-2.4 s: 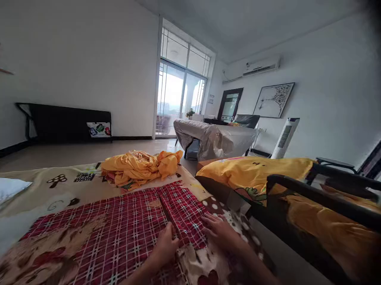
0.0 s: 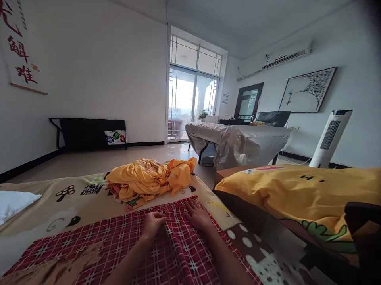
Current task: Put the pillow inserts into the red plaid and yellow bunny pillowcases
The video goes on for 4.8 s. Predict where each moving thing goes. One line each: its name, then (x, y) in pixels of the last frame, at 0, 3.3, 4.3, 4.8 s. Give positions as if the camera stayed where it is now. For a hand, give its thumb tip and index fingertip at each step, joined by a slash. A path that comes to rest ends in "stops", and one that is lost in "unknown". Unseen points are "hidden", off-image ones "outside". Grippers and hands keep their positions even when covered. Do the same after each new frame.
red plaid pillowcase: (137, 245) (126, 256) outside outside
right hand: (183, 212)/(185, 202) (151, 237)/(150, 227) (146, 278)/(153, 248) unknown

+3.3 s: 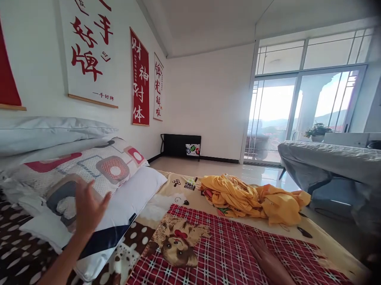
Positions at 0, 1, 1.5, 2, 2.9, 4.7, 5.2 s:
red plaid pillowcase: (220, 253) (222, 272) stops
pink and grey patterned pillow insert: (86, 173) (112, 145) (227, 176) (290, 198) (247, 205) (275, 231) (259, 222)
right hand: (250, 252)/(245, 243) (257, 282)/(256, 263) (249, 261)/(273, 256) (316, 253)/(322, 242) (259, 246)/(256, 239) (217, 239)/(213, 220) (208, 233)/(205, 216)

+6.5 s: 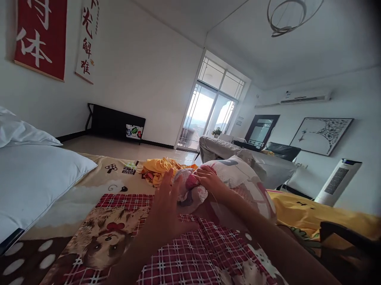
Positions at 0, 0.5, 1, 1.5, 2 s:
pink and grey patterned pillow insert: (226, 190) (215, 211) (203, 209) (202, 208) (207, 212)
left hand: (196, 222)/(182, 177) (185, 212)/(181, 198) (169, 207)/(169, 207) (169, 217)/(167, 214) (181, 215)/(178, 219)
right hand: (193, 186)/(193, 186) (189, 205)/(181, 195) (198, 239)/(187, 201) (191, 212)/(178, 191) (190, 209)/(184, 205)

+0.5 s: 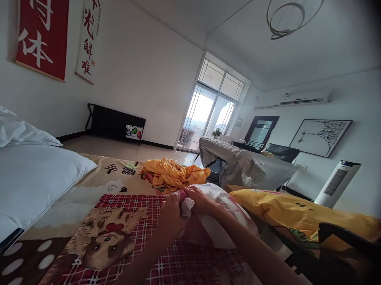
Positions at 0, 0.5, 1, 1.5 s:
pink and grey patterned pillow insert: (214, 212) (202, 210) (201, 210) (206, 213)
left hand: (184, 213)/(180, 199) (168, 208)/(169, 208) (168, 218)/(167, 215) (180, 216)/(178, 220)
right hand: (188, 206)/(181, 196) (197, 240)/(187, 202) (191, 213)/(178, 192) (190, 210)/(183, 206)

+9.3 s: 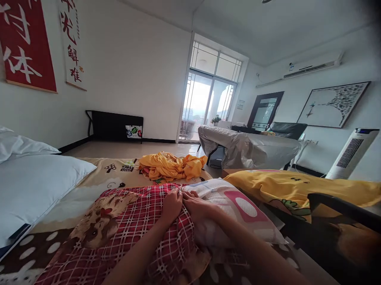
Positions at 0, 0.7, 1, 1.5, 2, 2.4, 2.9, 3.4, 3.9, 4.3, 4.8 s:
red plaid pillowcase: (137, 226) (132, 221) (135, 209) (116, 204) (114, 207) (114, 210) (112, 210) (105, 207) (120, 200) (114, 201) (116, 203)
pink and grey patterned pillow insert: (223, 212) (221, 209) (219, 217) (193, 219) (182, 210) (181, 214) (179, 230) (168, 238) (173, 249) (181, 235) (181, 229)
left hand: (179, 192)/(181, 193) (186, 189)/(185, 192) (192, 179)/(189, 183) (154, 203)/(155, 200) (145, 224)/(142, 233) (150, 243)/(147, 252) (133, 263)/(131, 271) (149, 179)/(152, 176) (185, 188)/(183, 189) (162, 198)/(165, 193) (151, 214)/(154, 214)
right hand: (183, 219)/(173, 197) (207, 220)/(195, 213) (185, 217)/(179, 214) (179, 259)/(170, 230) (179, 222)/(166, 214) (165, 245)/(161, 242) (177, 192)/(179, 186) (176, 224)/(168, 209) (176, 216)/(171, 216) (193, 205)/(194, 192) (199, 227)/(194, 226)

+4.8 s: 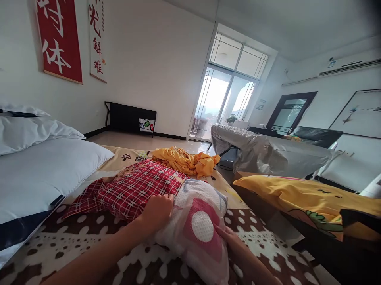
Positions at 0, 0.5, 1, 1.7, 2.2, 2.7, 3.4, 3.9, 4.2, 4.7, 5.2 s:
red plaid pillowcase: (136, 188) (142, 185) (141, 191) (150, 158) (143, 173) (136, 177) (130, 177) (135, 178) (138, 180) (133, 181) (142, 182)
pink and grey patterned pillow insert: (193, 222) (192, 219) (190, 216) (164, 203) (157, 221) (161, 211) (150, 222) (145, 226) (141, 232) (142, 234) (139, 236)
left hand: (167, 203)/(169, 204) (186, 195)/(184, 199) (146, 231)/(141, 237) (143, 173)/(146, 170) (117, 199)/(121, 200) (122, 213)/(122, 222) (154, 189)/(161, 181) (169, 178)/(173, 177) (171, 190)/(173, 191) (175, 186)/(175, 188) (184, 203)/(184, 208)
right hand: (214, 223)/(206, 221) (193, 220)/(188, 219) (228, 231)/(211, 213) (148, 212)/(144, 203) (122, 231)/(121, 212) (130, 220)/(126, 208) (180, 230)/(177, 198) (160, 219)/(155, 201) (167, 207)/(165, 199) (152, 222)/(153, 210) (165, 224)/(162, 215)

